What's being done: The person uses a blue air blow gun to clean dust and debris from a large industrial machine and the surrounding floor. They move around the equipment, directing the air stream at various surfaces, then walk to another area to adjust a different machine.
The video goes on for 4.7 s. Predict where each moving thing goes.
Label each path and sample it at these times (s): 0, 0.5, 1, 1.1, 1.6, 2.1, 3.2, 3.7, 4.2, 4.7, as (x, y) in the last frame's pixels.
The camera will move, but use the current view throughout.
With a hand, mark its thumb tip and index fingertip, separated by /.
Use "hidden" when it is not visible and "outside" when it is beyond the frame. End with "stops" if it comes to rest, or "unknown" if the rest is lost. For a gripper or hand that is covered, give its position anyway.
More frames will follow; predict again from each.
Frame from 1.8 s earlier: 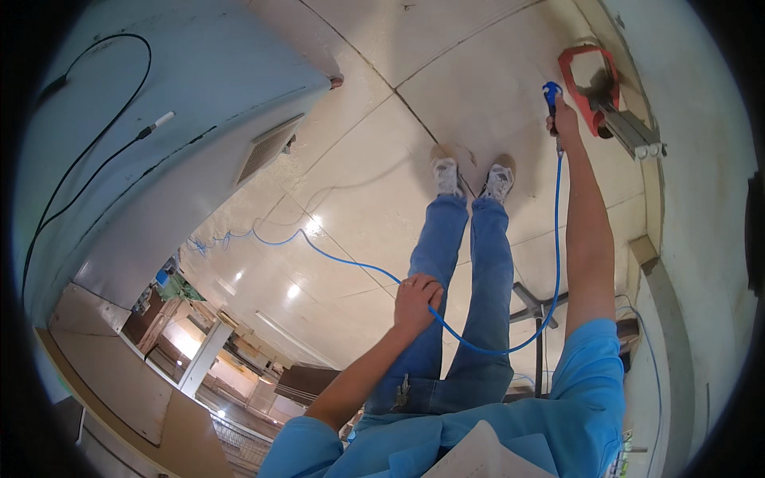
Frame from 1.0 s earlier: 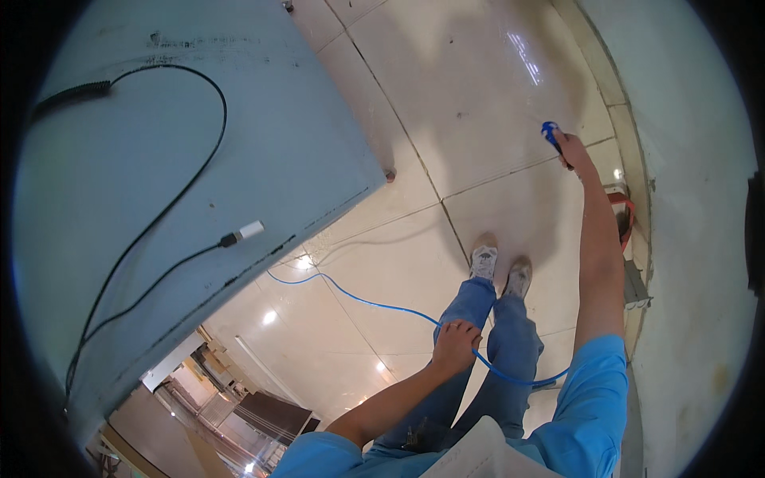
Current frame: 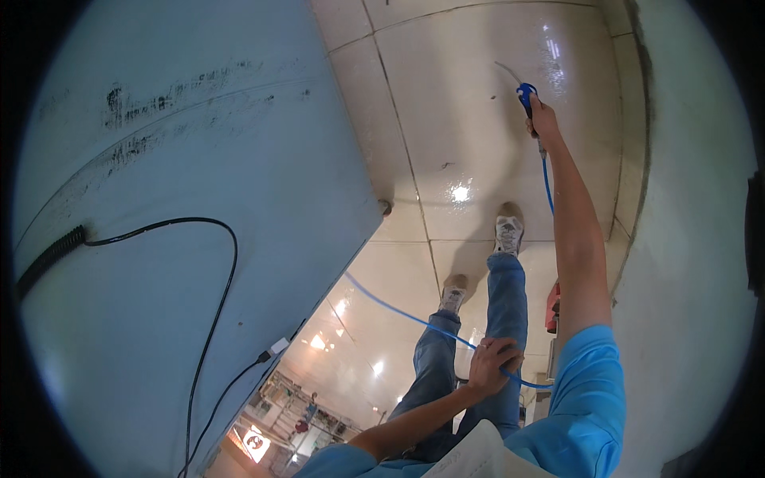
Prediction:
blue air blow gun: (527, 98) (480, 140) (478, 227) (479, 244) (462, 295) (396, 309) (413, 323) (415, 316) (372, 299) (349, 288)
blue air hose: (448, 333) (446, 337) (376, 367) (373, 363) (364, 366) (313, 366) (296, 342) (297, 341) (293, 342) (262, 331)
left hand: (519, 358)/(520, 350) (512, 359)/(512, 351) (414, 377)/(413, 369) (413, 381)/(413, 374) (395, 388)/(397, 383) (338, 383)/(337, 379) (312, 363)/(313, 362) (313, 361)/(313, 360) (311, 362)/(311, 361) (283, 348)/(282, 347)
right hand: (532, 93)/(526, 113) (480, 135)/(487, 155) (481, 221)/(483, 242) (481, 241)/(480, 259) (464, 295)/(460, 303) (398, 309)/(395, 318) (417, 326)/(407, 322) (418, 318)/(407, 313) (374, 300)/(369, 300) (351, 289)/(346, 290)

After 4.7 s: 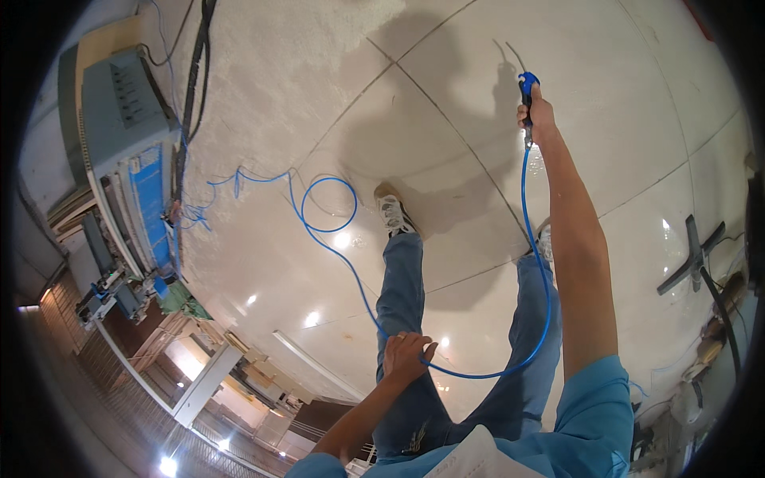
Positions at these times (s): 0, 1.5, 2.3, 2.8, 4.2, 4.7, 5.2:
blue air blow gun: (528, 87) (361, 179) (561, 239) (498, 252) (561, 274) (599, 248) (622, 201)
blue air hose: (367, 305) (319, 299) (323, 346) (344, 355) (374, 362) (419, 334) (510, 347)
left hand: (433, 344)/(429, 342) (342, 332)/(345, 331) (350, 386)/(354, 384) (378, 392)/(379, 388) (414, 383)/(415, 380) (459, 375)/(466, 365) (548, 388)/(549, 385)
right hand: (534, 82)/(524, 100) (363, 165)/(359, 190) (569, 227)/(551, 251) (506, 249)/(497, 263) (571, 270)/(555, 268) (605, 250)/(591, 251) (624, 197)/(612, 206)

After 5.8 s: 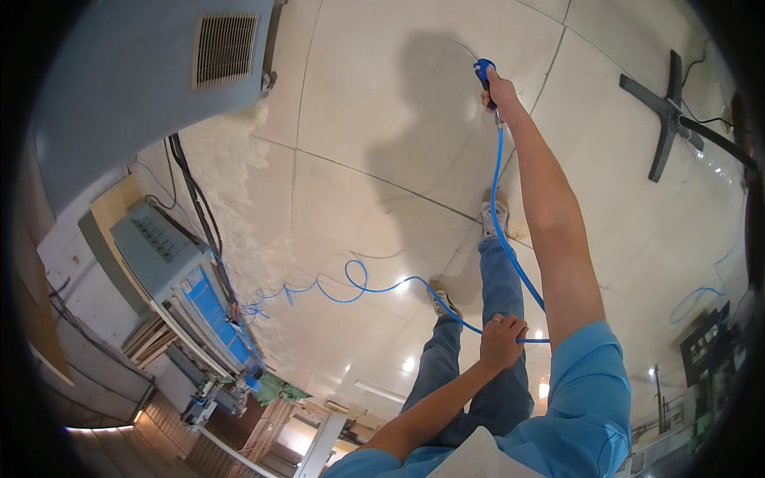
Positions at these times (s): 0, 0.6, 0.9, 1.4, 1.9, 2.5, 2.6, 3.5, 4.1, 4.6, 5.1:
blue air blow gun: (484, 74) (540, 254) (441, 292) (357, 315) (262, 392) (225, 389) (212, 369) (161, 298) (151, 289) (167, 309) (164, 307)
blue air hose: (448, 308) (380, 381) (381, 422) (374, 433) (315, 412) (270, 388) (268, 383) (226, 358) (214, 347) stops
left hand: (524, 332)/(524, 328) (422, 390)/(419, 384) (403, 426)/(407, 427) (389, 432)/(396, 432) (346, 403)/(349, 402) (297, 363)/(301, 362) (287, 363)/(291, 362) (252, 359)/(258, 356) (236, 350)/(241, 348) (228, 351)/(231, 349) (232, 353)/(236, 352)
right hand: (488, 66)/(485, 87) (535, 251)/(541, 265) (435, 285)/(450, 299) (348, 310)/(366, 321) (264, 397)/(269, 390) (225, 392)/(226, 386) (213, 371)/(214, 366) (162, 300)/(166, 301) (151, 289)/(155, 291) (167, 310)/(168, 308) (164, 308)/(166, 308)

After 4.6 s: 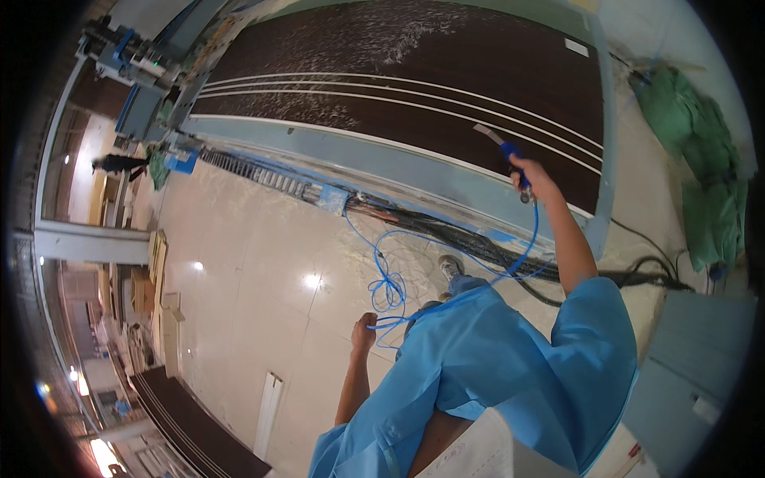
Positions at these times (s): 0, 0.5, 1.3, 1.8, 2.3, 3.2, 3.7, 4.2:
blue air blow gun: (512, 154) (477, 90) (402, 88) (310, 82) (266, 83) (239, 90) (368, 50) (346, 111)
blue air hose: (388, 299) (379, 303) (290, 266) (252, 242) (235, 201) (232, 202) (245, 210) (257, 239)
left hand: (374, 316)/(374, 315) (370, 328)/(370, 329) (288, 294)/(289, 288) (244, 247)/(248, 243) (235, 227)/(238, 225) (230, 215)/(234, 211) (242, 211)/(245, 207) (253, 230)/(257, 226)
right hand: (512, 154)/(515, 165) (474, 87)/(472, 97) (400, 85)/(399, 92) (307, 83)/(309, 91) (264, 83)/(268, 87) (238, 92)/(242, 95) (361, 50)/(362, 56) (342, 115)/(354, 118)

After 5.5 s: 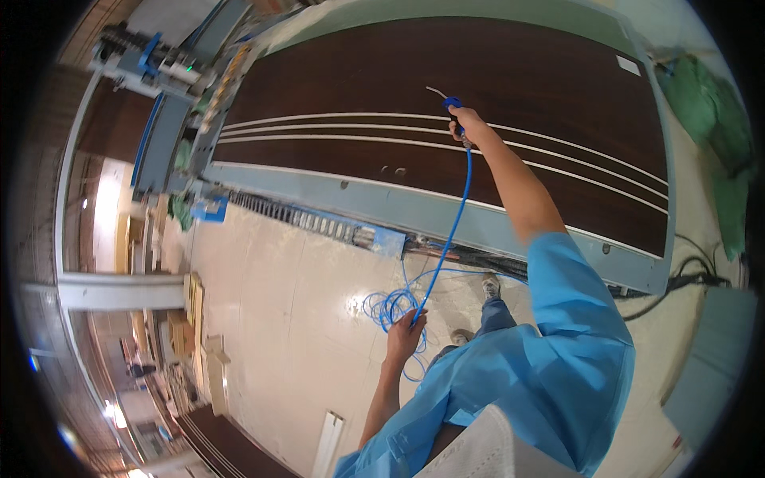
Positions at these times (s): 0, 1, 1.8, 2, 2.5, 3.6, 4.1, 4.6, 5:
blue air blow gun: (453, 108) (606, 385) (552, 440) (563, 460) (567, 456) hidden hidden hidden (442, 461)
blue air hose: (411, 306) (427, 372) (452, 419) (449, 423) (469, 429) (472, 382) stops
left hand: (423, 318)/(422, 312) (452, 423)/(450, 419) outside/(469, 477) outside outside unknown
right hand: (450, 103)/(451, 112) (580, 436)/(584, 438) outside outside (562, 473)/(555, 472) outside outside unknown

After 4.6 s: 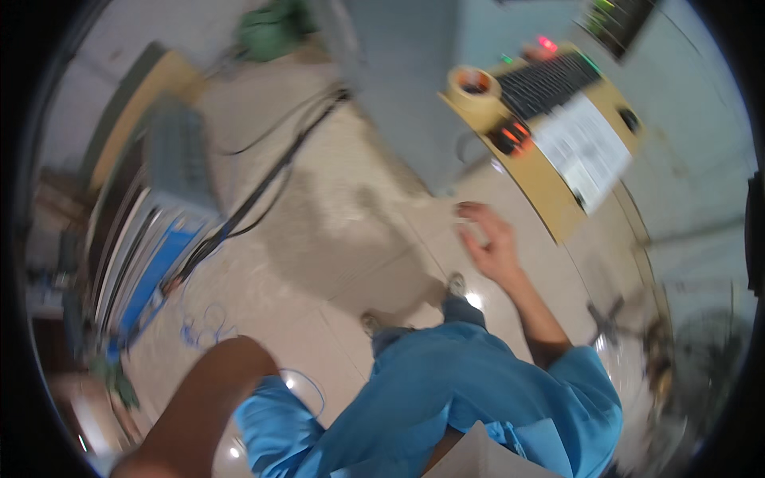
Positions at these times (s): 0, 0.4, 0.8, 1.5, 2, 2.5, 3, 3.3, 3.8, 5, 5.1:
right hand: (465, 227)/(465, 214) (495, 162)/(492, 143) (510, 199)/(505, 194) (515, 227)/(515, 222) (513, 240)/(510, 233) (478, 334)/(478, 327) (516, 282)/(514, 278) (502, 300)/(498, 295) (437, 317)/(438, 314) (381, 284)/(385, 282) (376, 280)/(380, 278)

